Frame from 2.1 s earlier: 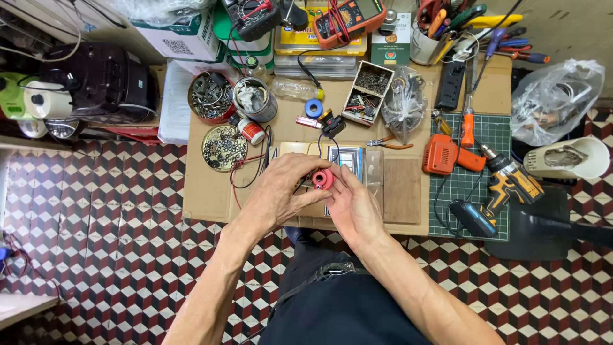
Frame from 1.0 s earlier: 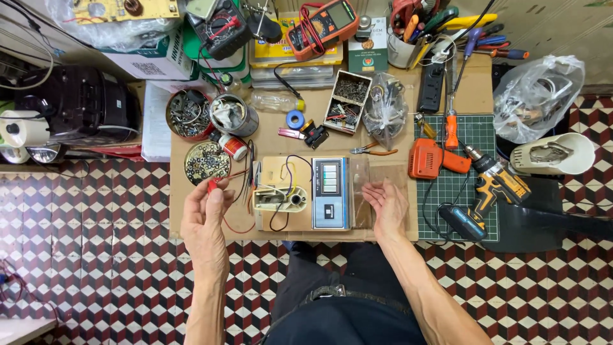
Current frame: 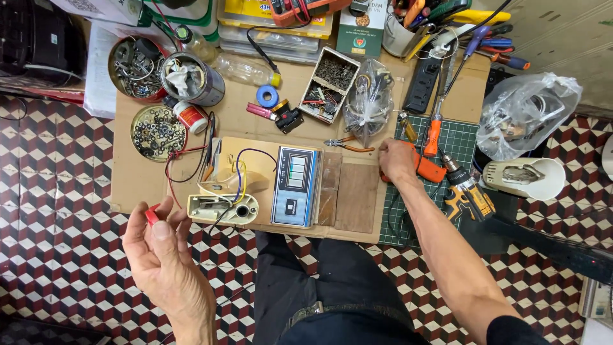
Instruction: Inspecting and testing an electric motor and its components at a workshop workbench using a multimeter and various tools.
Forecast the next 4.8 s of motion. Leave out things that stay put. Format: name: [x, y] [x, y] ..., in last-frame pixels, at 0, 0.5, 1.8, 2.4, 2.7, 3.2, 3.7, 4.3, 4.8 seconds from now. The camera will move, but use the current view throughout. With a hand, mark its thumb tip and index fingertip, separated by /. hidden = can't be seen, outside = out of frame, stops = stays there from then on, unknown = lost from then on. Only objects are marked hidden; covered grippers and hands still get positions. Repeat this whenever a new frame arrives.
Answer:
red plastic knob: [151, 215] [167, 239] [267, 242] [265, 236] [265, 235] [197, 244] [113, 176] [138, 141] [155, 132]
left hand: [158, 225]/[143, 207] [168, 248]/[161, 235] [254, 238]/[258, 230] [248, 229]/[251, 215] [248, 230]/[251, 216] [179, 260]/[181, 240] [87, 177]/[92, 173] [120, 150]/[105, 128] [200, 212]/[212, 227]
right hand: [381, 152]/[381, 149] [360, 154]/[373, 156] [314, 200]/[314, 192] [257, 251]/[253, 246] [255, 260]/[252, 249] [219, 276]/[221, 272] [120, 149]/[131, 147] [140, 221]/[153, 217] [270, 231]/[265, 245]

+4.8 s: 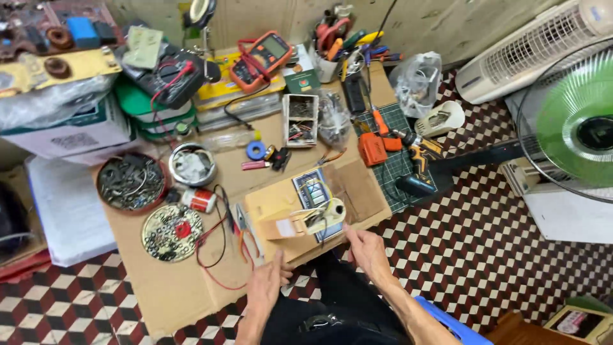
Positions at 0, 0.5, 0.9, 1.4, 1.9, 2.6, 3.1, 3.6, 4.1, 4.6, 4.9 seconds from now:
electric motor in clear plastic bag: [332, 119] [332, 119] [332, 119] [325, 116] [329, 109] [337, 105] [340, 103] [337, 105] [337, 105] [341, 101] [342, 100]
left hand: [279, 253]/[288, 266] [346, 212]/[342, 202] [361, 183]/[349, 168] [345, 128]/[329, 116] [337, 130]/[329, 127] [350, 125]/[342, 117] [346, 127]/[338, 123] [341, 130]/[335, 129] stops
right hand: [346, 227]/[345, 245] [421, 148]/[423, 137] [430, 100]/[433, 90] [384, 100]/[379, 94] [353, 111]/[350, 103] [356, 112]/[356, 111] [370, 96]/[366, 98] [348, 118]/[345, 116] [348, 114]/[351, 119] [351, 125]/[348, 123] [351, 132]/[348, 130]

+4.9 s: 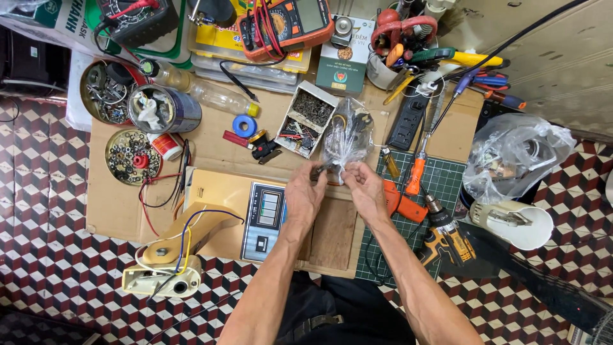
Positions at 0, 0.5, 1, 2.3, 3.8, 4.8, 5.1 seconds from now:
electric motor in clear plastic bag: [348, 135] [359, 131] [361, 135] [237, 265] [356, 128] [355, 122] [353, 122]
left hand: [323, 172]/[317, 165] [347, 162]/[340, 154] [334, 160]/[332, 157] [247, 291]/[249, 274] [342, 168]/[343, 152] [344, 162]/[340, 158] [344, 165]/[339, 158]
right hand: [344, 174]/[344, 169] [341, 175]/[340, 171] [340, 177]/[340, 177] [198, 323]/[193, 307] [351, 161]/[357, 155] [349, 160]/[350, 163] [355, 159]/[354, 161]

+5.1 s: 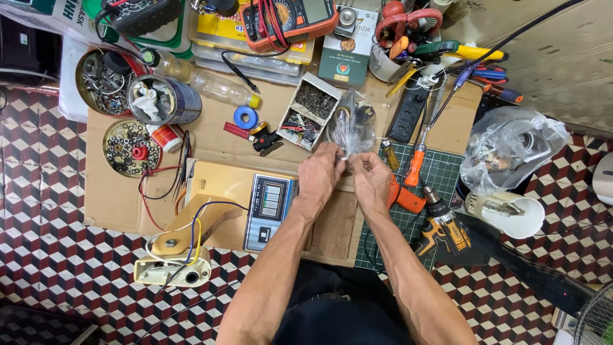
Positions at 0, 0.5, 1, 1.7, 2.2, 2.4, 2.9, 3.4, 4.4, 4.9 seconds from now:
electric motor in clear plastic bag: [352, 124] [352, 130] [353, 134] [345, 143] [338, 140] [342, 134] [343, 142] [344, 131] [357, 128] [359, 122]
left hand: [342, 163]/[337, 156] [340, 165]/[337, 161] [331, 165]/[338, 153] [325, 180]/[326, 165] [319, 170]/[302, 158] [318, 163]/[310, 156] [322, 166]/[323, 164] [335, 173]/[326, 162] [349, 151]/[342, 135] [354, 155]/[337, 120]
right hand: [353, 157]/[352, 159] [363, 163]/[360, 156] [361, 183]/[352, 179] [354, 198]/[350, 183] [339, 185]/[336, 174] [339, 168]/[336, 150] [353, 193]/[350, 188] [340, 165]/[340, 158] [373, 136]/[369, 124] [361, 149]/[358, 144]

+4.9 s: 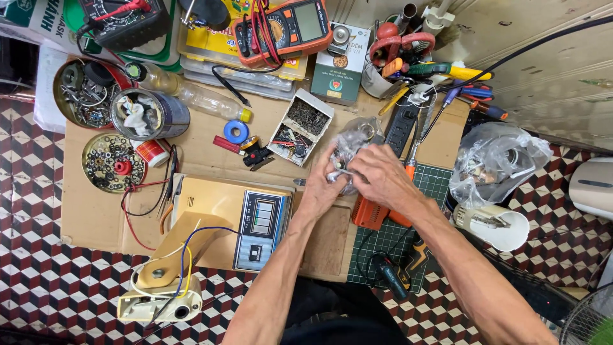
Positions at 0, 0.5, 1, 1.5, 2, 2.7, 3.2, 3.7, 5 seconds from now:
electric motor in clear plastic bag: [354, 149] [356, 151] [353, 151] [360, 153] [361, 155] [355, 165] [354, 165] [359, 208] [325, 337]
left hand: [348, 176]/[331, 140] [358, 185]/[352, 150] [348, 189]/[340, 162] [331, 200]/[342, 196] [336, 207]/[329, 207] [325, 217]/[324, 213] [329, 206]/[324, 199] [322, 234]/[337, 232] [318, 338]/[313, 301]
right hand: [354, 171]/[352, 166] [391, 119]/[387, 119] [365, 147]/[359, 125] [396, 130]/[391, 120] [388, 155]/[397, 132] [335, 198]/[351, 194] [363, 173]/[373, 183] [383, 218]/[389, 226] outside/[370, 344]

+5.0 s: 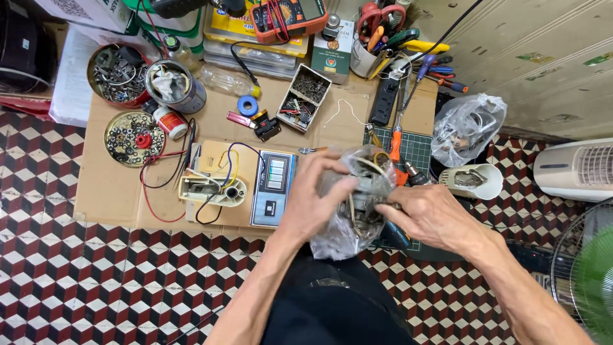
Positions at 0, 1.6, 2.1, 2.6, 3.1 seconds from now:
beige fan base with blue switch panel: [242, 187] [241, 182] [309, 189] [437, 129] [353, 126]
electric motor in clear plastic bag: [356, 199] hidden [162, 209] [165, 220] [170, 236]
right hand: [381, 208]/[393, 207] [202, 195]/[204, 171] [321, 164]/[338, 156] [454, 82]/[475, 85] [350, 82]/[376, 72]

